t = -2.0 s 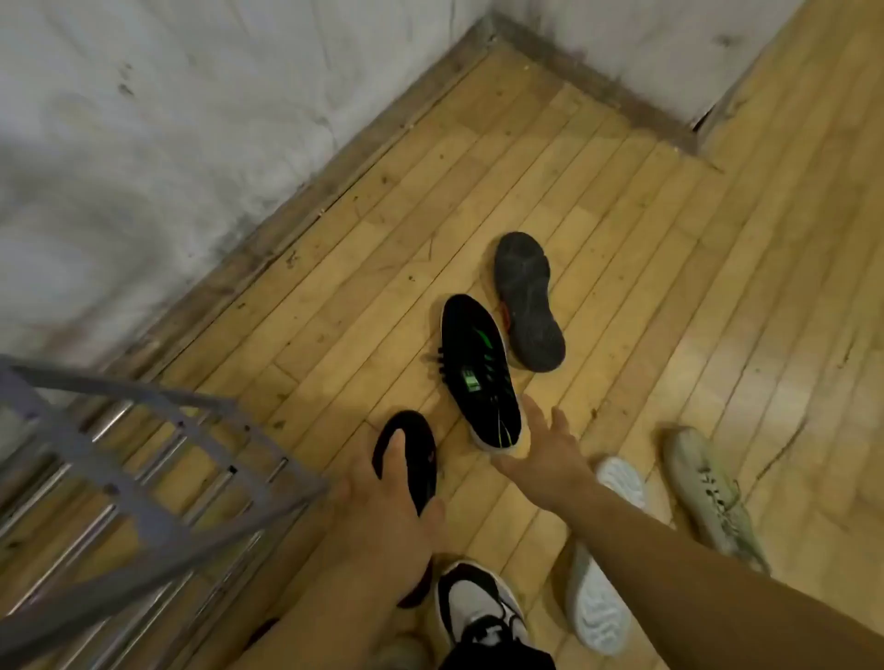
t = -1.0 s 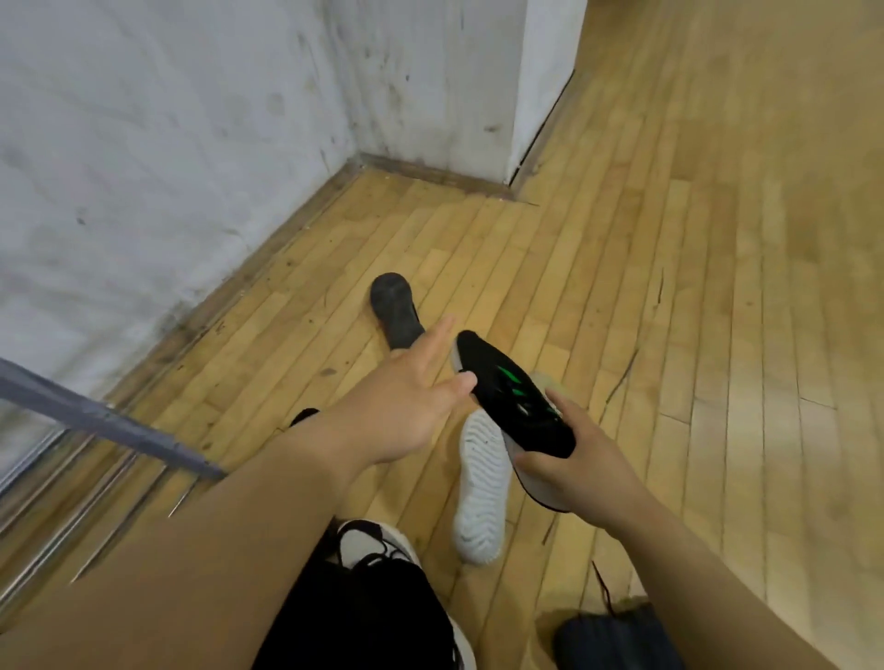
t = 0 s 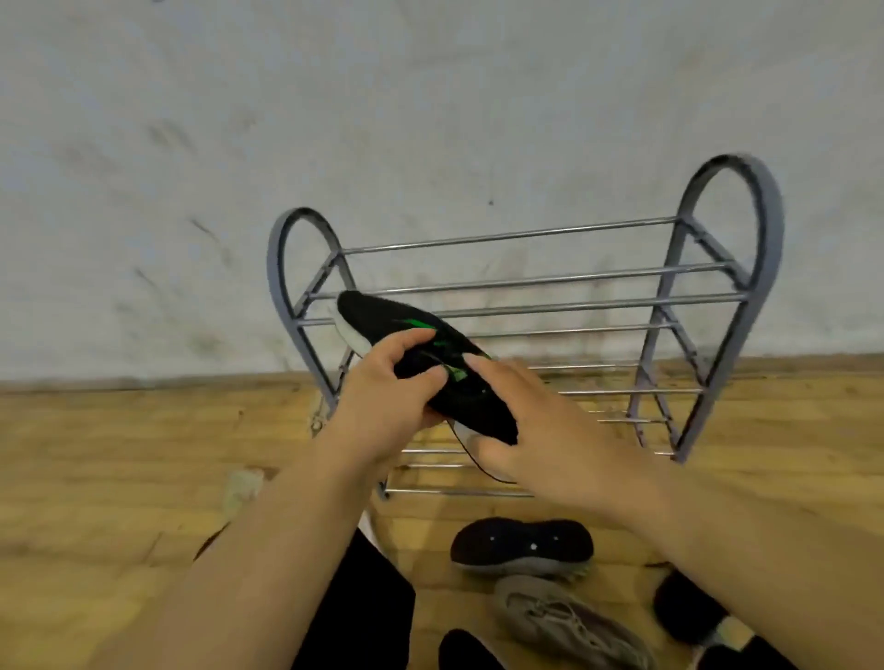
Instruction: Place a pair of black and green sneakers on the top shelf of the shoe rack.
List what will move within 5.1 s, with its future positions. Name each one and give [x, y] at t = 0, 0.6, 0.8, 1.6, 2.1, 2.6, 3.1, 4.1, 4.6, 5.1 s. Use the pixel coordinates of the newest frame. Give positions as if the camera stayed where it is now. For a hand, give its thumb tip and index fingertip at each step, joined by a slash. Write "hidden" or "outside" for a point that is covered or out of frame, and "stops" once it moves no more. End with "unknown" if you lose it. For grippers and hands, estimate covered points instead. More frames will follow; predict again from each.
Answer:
black and green sneaker: [431, 370] [335, 360] [295, 380] [270, 400] [280, 410] [317, 391] [390, 294] [535, 239] [560, 254] [565, 250]
black and green sneaker: [471, 653] [471, 653] [471, 653] [471, 653] outside [404, 480] [411, 472] [431, 304] [483, 277] [489, 272]
left hand: [441, 370]/[439, 327] [348, 383]/[343, 326] [308, 400]/[304, 345] [277, 423]/[287, 375] [282, 427]/[294, 381] [332, 392]/[333, 351] [442, 388]/[397, 287] [387, 239]/[362, 186] [499, 248]/[479, 230] [540, 316]/[507, 258]
right hand: [462, 437]/[459, 344] [377, 463]/[384, 355] [336, 492]/[339, 375] [448, 646]/[437, 636] [455, 615]/[435, 617] [452, 410]/[414, 410] [476, 351]/[452, 322] [578, 249]/[577, 202] [557, 266]/[568, 223] [553, 286]/[566, 234]

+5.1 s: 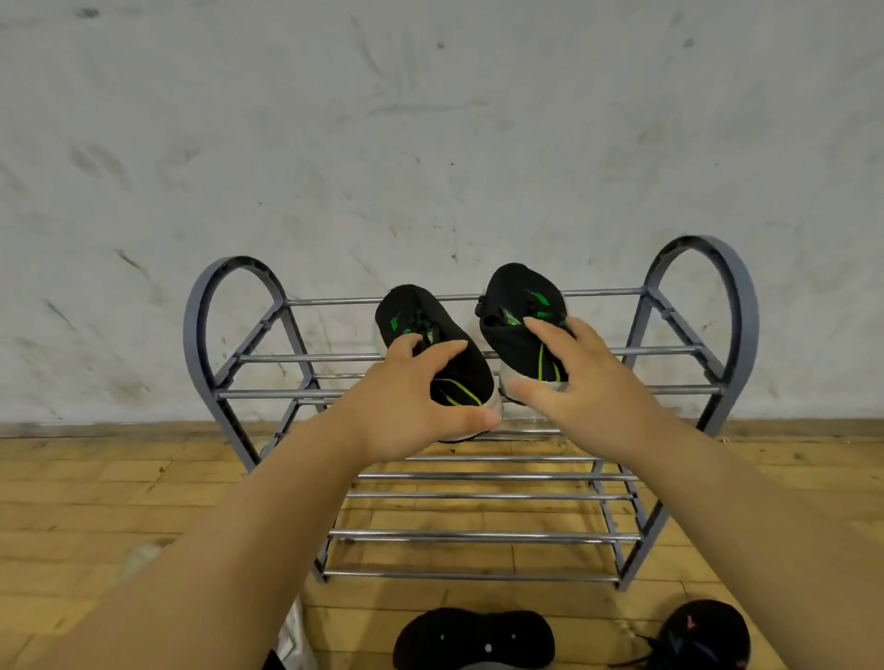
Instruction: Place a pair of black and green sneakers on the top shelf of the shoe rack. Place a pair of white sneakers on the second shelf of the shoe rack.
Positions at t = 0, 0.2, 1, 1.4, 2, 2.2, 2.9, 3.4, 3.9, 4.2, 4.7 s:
black and green sneaker: [526, 329] [528, 324] [635, 293] [643, 320] [652, 317] [655, 317] [637, 324] stops
black and green sneaker: [439, 359] [436, 356] [430, 349] [451, 342] [565, 318] [576, 318] [565, 321] stops
white sneaker: [293, 638] [293, 638] [293, 638] [293, 638] [293, 638] [293, 638] [293, 638] [293, 638] [293, 638] [293, 638] [189, 612]
left hand: [497, 411]/[463, 335] [481, 403]/[461, 337] [484, 411]/[455, 340] [499, 388]/[473, 328] [586, 379]/[593, 317] [583, 378]/[614, 335] [428, 436]/[436, 375] [133, 569]/[163, 494] [176, 649]/[182, 588] outside/[247, 639] [184, 652]/[182, 616]
right hand: [512, 374]/[528, 313] [514, 380]/[534, 315] [626, 354]/[656, 297] [651, 389]/[653, 326] [688, 376]/[665, 332] [689, 374]/[666, 328] [551, 399]/[536, 353] [324, 550]/[313, 463] [299, 619]/[291, 576] [296, 666]/[289, 644] [219, 619]/[206, 608]

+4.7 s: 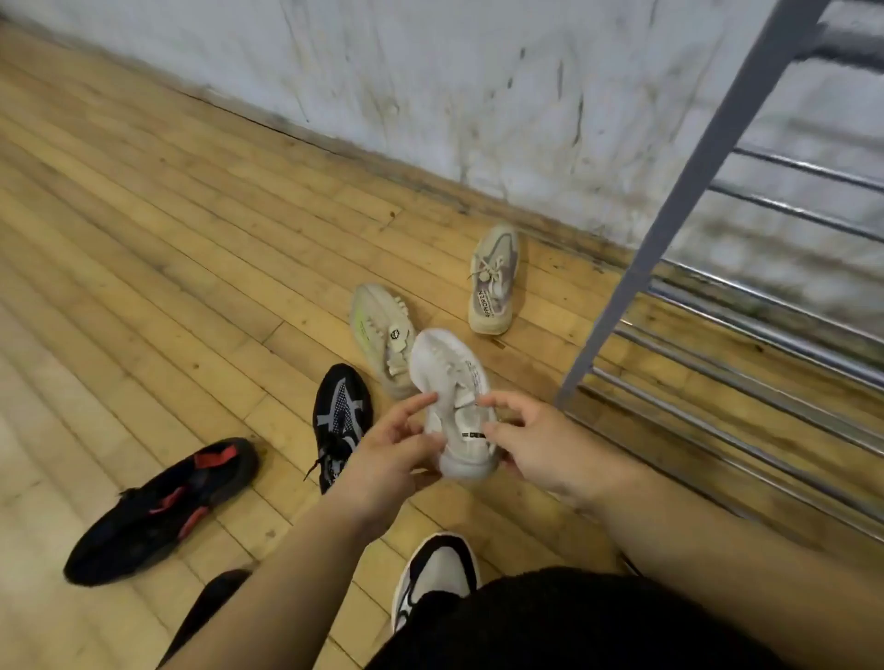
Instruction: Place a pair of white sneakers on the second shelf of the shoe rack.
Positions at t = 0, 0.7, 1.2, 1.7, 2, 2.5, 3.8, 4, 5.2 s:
white sneaker: [453, 402] [107, 618] [12, 469] hidden hidden hidden outside outside hidden
left hand: [444, 442]/[443, 400] outside outside unknown
right hand: [480, 425]/[467, 405] outside/[46, 638] outside unknown

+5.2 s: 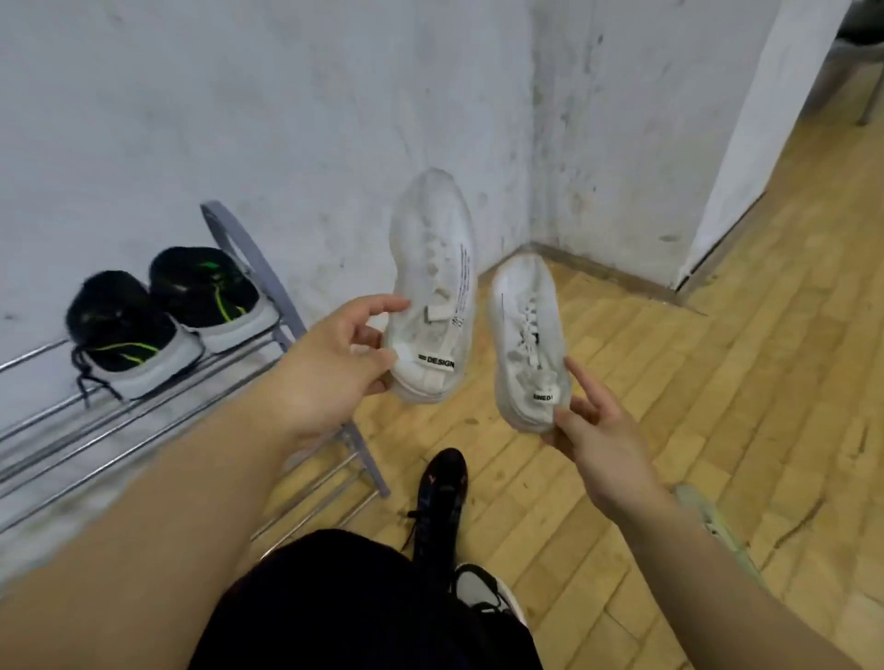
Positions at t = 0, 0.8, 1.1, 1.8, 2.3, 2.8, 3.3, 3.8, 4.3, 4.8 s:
white sneaker: [431, 285] outside outside outside outside [247, 515] [265, 431] [245, 408] [255, 391] [260, 384]
white sneaker: [528, 343] outside [7, 621] [133, 454] [99, 463] [47, 477] [140, 462] [161, 457] [178, 446] [208, 425]
left hand: [389, 353]/[411, 308] outside outside outside outside [12, 636]/[31, 565] [191, 504]/[162, 451] [202, 498]/[180, 446] [209, 481]/[185, 434] [233, 455]/[210, 414]
right hand: [551, 406]/[562, 359] [38, 549]/outside [179, 564]/[114, 543] [188, 471]/[191, 432] [37, 483]/outside [283, 485]/[214, 488] [297, 419]/[260, 398] [220, 458]/[241, 393] [256, 413]/[260, 380] [258, 412]/[269, 380]

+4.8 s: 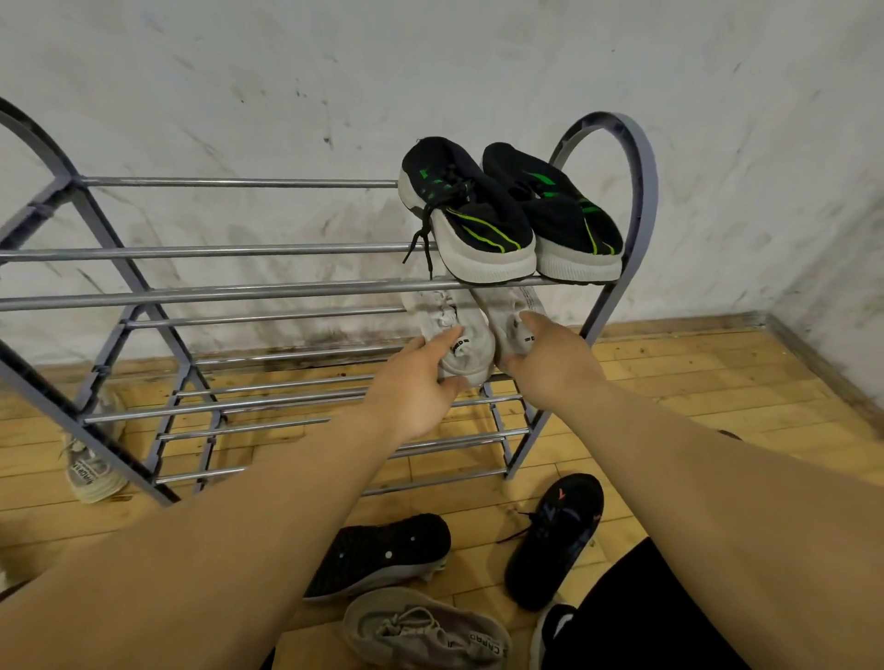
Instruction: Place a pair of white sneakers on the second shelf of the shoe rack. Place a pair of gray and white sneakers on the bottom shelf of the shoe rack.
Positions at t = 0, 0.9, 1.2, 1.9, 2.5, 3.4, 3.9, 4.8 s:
gray and white sneaker with black sole: [376, 557] [376, 557] [360, 556] [151, 579] outside outside outside outside
left hand: [462, 376]/[457, 323] [191, 622]/[244, 547] [261, 608]/[281, 546] [71, 611]/[24, 572] outside outside unknown
right hand: [509, 350]/[524, 323] [417, 535]/[402, 500] [400, 585]/[399, 546] [232, 496]/[208, 495] outside outside outside outside

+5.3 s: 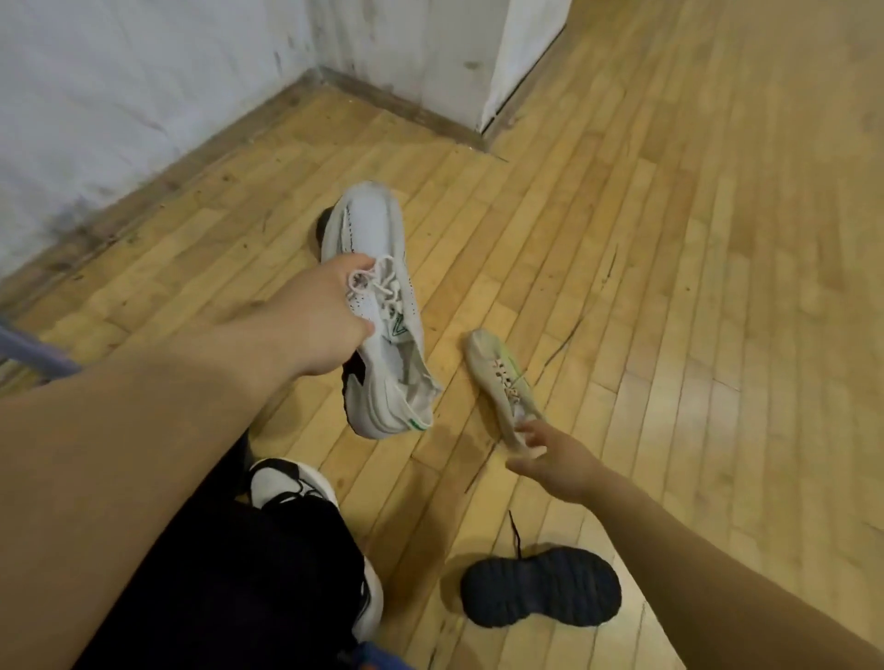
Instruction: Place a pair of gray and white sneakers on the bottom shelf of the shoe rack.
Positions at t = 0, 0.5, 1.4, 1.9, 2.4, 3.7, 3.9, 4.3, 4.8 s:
gray and white sneaker with black sole: [378, 311] [338, 337] [243, 320] outside hidden hidden hidden hidden hidden
black sneaker with gray stripes: [540, 587] [539, 585] [302, 423] [302, 423] [302, 423] hidden hidden hidden hidden
left hand: [371, 319]/[371, 255] [326, 345]/[332, 284] [231, 324]/[230, 270] unknown
right hand: [503, 461]/[514, 427] [484, 639]/[465, 564] [367, 470]/[401, 401] outside outside unknown

